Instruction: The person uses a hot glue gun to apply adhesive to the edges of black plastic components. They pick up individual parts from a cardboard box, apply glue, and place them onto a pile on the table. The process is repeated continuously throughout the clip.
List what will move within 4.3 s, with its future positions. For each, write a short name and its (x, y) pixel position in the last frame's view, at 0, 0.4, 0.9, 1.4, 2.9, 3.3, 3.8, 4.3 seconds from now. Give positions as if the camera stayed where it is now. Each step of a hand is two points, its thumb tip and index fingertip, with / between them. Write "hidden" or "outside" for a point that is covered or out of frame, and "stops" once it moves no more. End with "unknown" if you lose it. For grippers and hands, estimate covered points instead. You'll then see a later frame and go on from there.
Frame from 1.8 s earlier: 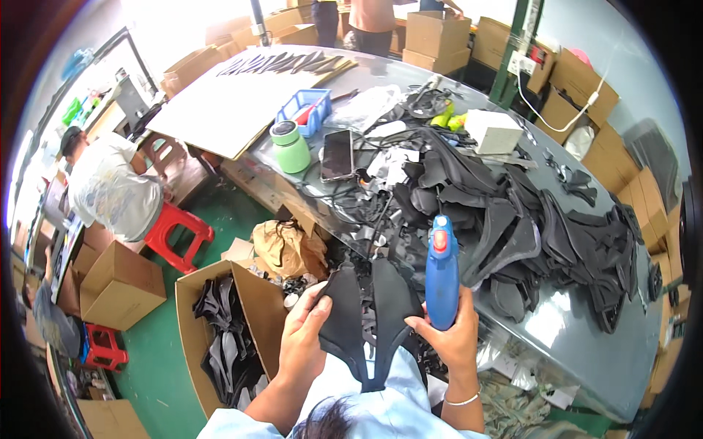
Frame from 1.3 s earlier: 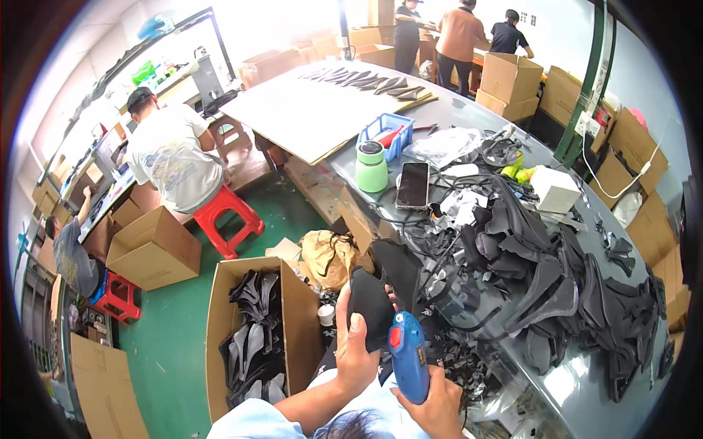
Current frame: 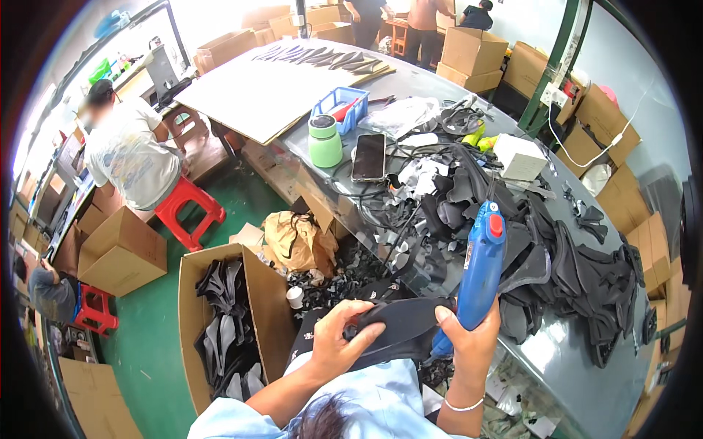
blue electric tool with red button: (479, 269) (458, 278) (457, 279) (472, 276) hidden hidden (627, 372) (397, 316)
black V-shaped padded piece: (393, 327) (373, 336) (374, 341) (390, 317) (263, 312) (265, 313) (271, 308) (268, 308)
left hand: (378, 325)/(369, 306) (363, 299)/(353, 308) (370, 310)/(366, 302) (371, 359)/(371, 363) (259, 298)/(290, 276) (265, 298)/(296, 278) (272, 296)/(302, 276) (271, 302)/(297, 253)
right hand: (440, 309)/(465, 285) (428, 320)/(451, 295) (426, 324)/(446, 294) (431, 317)/(457, 283) unknown

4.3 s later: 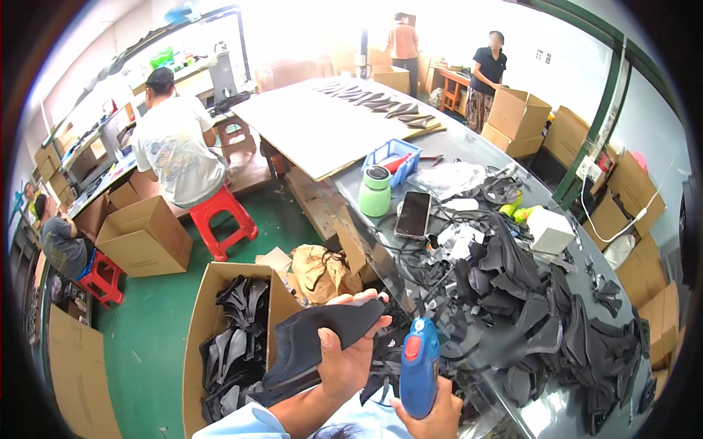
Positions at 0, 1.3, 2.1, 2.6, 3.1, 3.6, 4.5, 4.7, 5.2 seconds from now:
blue electric tool with red button: (418, 365) (404, 380) (400, 382) (401, 382) (393, 389) (401, 392) (401, 376) (403, 381) (403, 383)
black V-shaped padded piece: (313, 338) (297, 320) (293, 336) (293, 298) (348, 306) (344, 343) (311, 345) (311, 346) (286, 318)
left hand: (318, 334)/(349, 296) (345, 317)/(364, 304) (368, 335)/(372, 317) (374, 342)/(382, 325) (381, 355)/(392, 338) (381, 370)/(390, 352) (359, 321)/(362, 299) (367, 329)/(371, 306) (366, 344)/(377, 331)
right hand: (393, 406)/(429, 377) (396, 410)/(421, 389) (385, 419)/(415, 391) (392, 414)/(418, 392) (378, 428)/(408, 399) (376, 437)/(406, 404) (379, 421)/(414, 389) (379, 423)/(415, 391) (387, 422)/(420, 395)

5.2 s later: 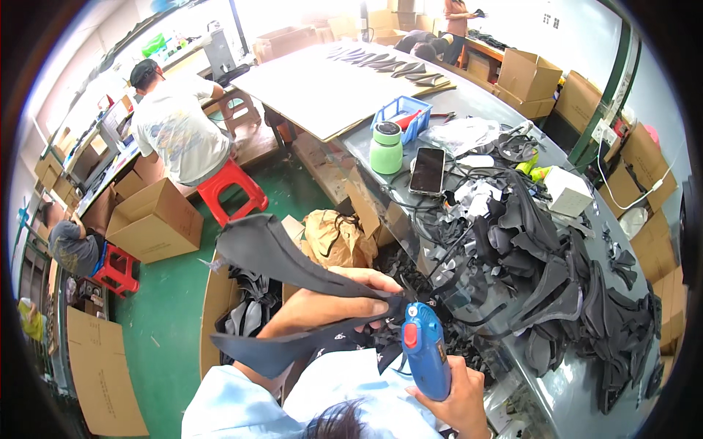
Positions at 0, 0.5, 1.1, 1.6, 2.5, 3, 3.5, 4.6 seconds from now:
blue electric tool with red button: (424, 350) (415, 359) (411, 354) (475, 322) (471, 290) (461, 299) (458, 297) (409, 365)
black V-shaped padded piece: (297, 283) (288, 260) (325, 283) (354, 305) (416, 352) (389, 354) (385, 362) (329, 285)
left hand: (385, 308)/(396, 293) (378, 320)/(389, 305) (373, 305)/(390, 263) (370, 281)/(378, 262) (425, 343)/(437, 320) (424, 327)/(425, 318) (424, 333)/(426, 320) (352, 259)/(362, 238)
right hand: (407, 393)/(441, 364) (417, 392)/(436, 368) (401, 392)/(427, 367) (438, 363)/(466, 344) (435, 331)/(472, 309) (425, 340)/(464, 316) (441, 337)/(471, 314) (407, 401)/(426, 378)

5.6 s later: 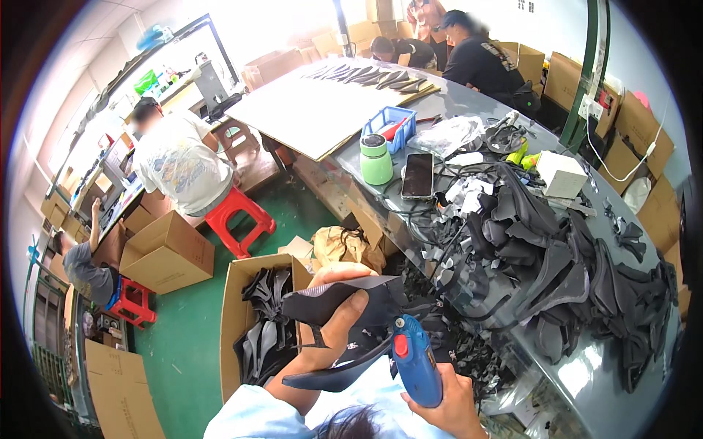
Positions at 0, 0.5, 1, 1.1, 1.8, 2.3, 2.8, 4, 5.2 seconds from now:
blue electric tool with red button: (416, 360) (418, 357) (418, 353) (416, 354) (410, 360) (507, 295) (452, 331) (419, 350) (416, 339)
black V-shaped padded piece: (341, 316) (349, 322) (353, 319) (353, 317) (366, 333) (402, 342) (349, 293) (319, 286) hidden
left hand: (362, 296)/(360, 272) (373, 306)/(371, 285) (382, 309)/(381, 282) (383, 310)/(384, 282) (393, 340)/(406, 313) (409, 361)/(431, 340) (356, 320)/(373, 290) (365, 313)/(371, 297) (327, 293)/(327, 291)
right hand: (405, 398)/(429, 372) (401, 398)/(430, 370) (417, 384)/(437, 363) (419, 385)/(438, 362) (415, 392)/(438, 365) (462, 338)/(487, 321) (426, 367)/(460, 348) (420, 378)/(438, 360) (411, 373)/(433, 352)

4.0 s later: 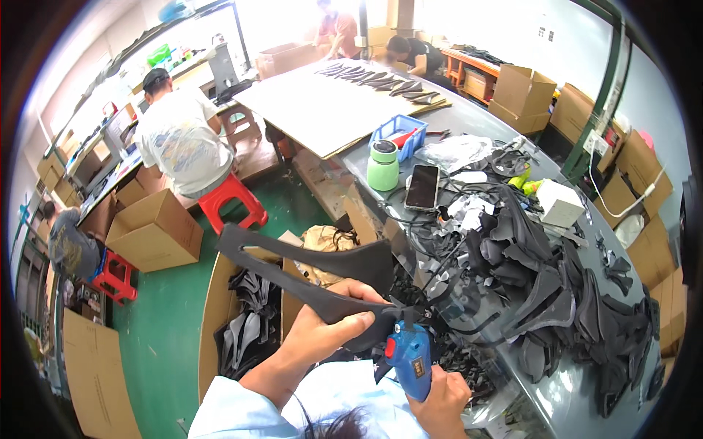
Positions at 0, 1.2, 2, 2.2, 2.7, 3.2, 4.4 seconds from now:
blue electric tool with red button: (411, 358) (406, 347) (539, 372) (536, 343) (500, 320) (429, 340) (502, 301)
black V-shaped padded piece: (548, 301) (548, 301) (542, 307) (498, 322) (446, 332) (431, 266) (451, 341)
left hand: (369, 317)/(375, 301) (320, 292)/(320, 290) (476, 339)/(475, 335) (431, 366)/(433, 359) (388, 310)/(420, 323) (362, 320)/(412, 282) (393, 328)/(411, 319)
right hand: (408, 386)/(429, 370) (399, 380)/(423, 361) (504, 366)/(528, 367) (500, 350)/(523, 346) (468, 347)/(492, 337) (400, 376)/(437, 356) (457, 339)/(485, 327)

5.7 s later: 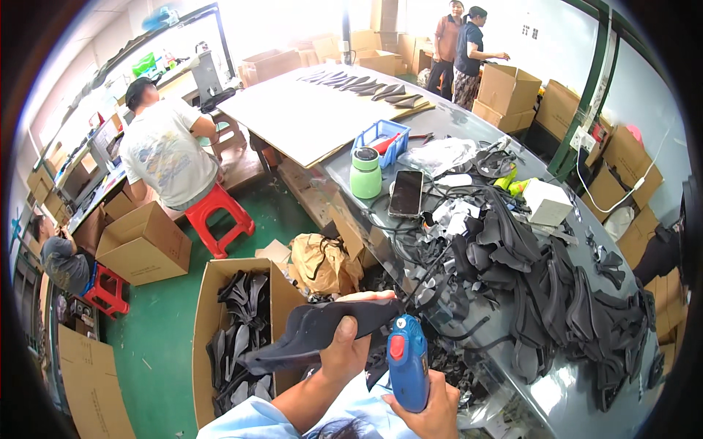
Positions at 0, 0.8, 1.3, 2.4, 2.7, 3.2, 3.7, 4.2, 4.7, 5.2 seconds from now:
blue electric tool with red button: (408, 361) (407, 363) (407, 364) (396, 372) (401, 371) (402, 360) (403, 360) (402, 363) (406, 372) (392, 373)
black V-shaped padded piece: (319, 331) (297, 313) (299, 324) (346, 285) (347, 319) (358, 305) (296, 335) (277, 331) (272, 278) (299, 293)
left hand: (348, 321)/(373, 294) (366, 313)/(371, 292) (368, 316)/(371, 296) (382, 336)/(395, 320) (395, 349)/(397, 338) (366, 343)/(399, 309) (348, 311)/(348, 283) (366, 327)/(374, 307) (361, 335)/(371, 323) (379, 345)/(394, 330)
right hand: (387, 401)/(421, 372) (403, 393)/(427, 373) (396, 399)/(424, 374) (384, 412)/(411, 380) (377, 419)/(409, 384) (381, 403)/(413, 370) (386, 402)/(419, 371) (389, 401)/(418, 375) (409, 404)/(425, 381) (395, 406)/(414, 383)

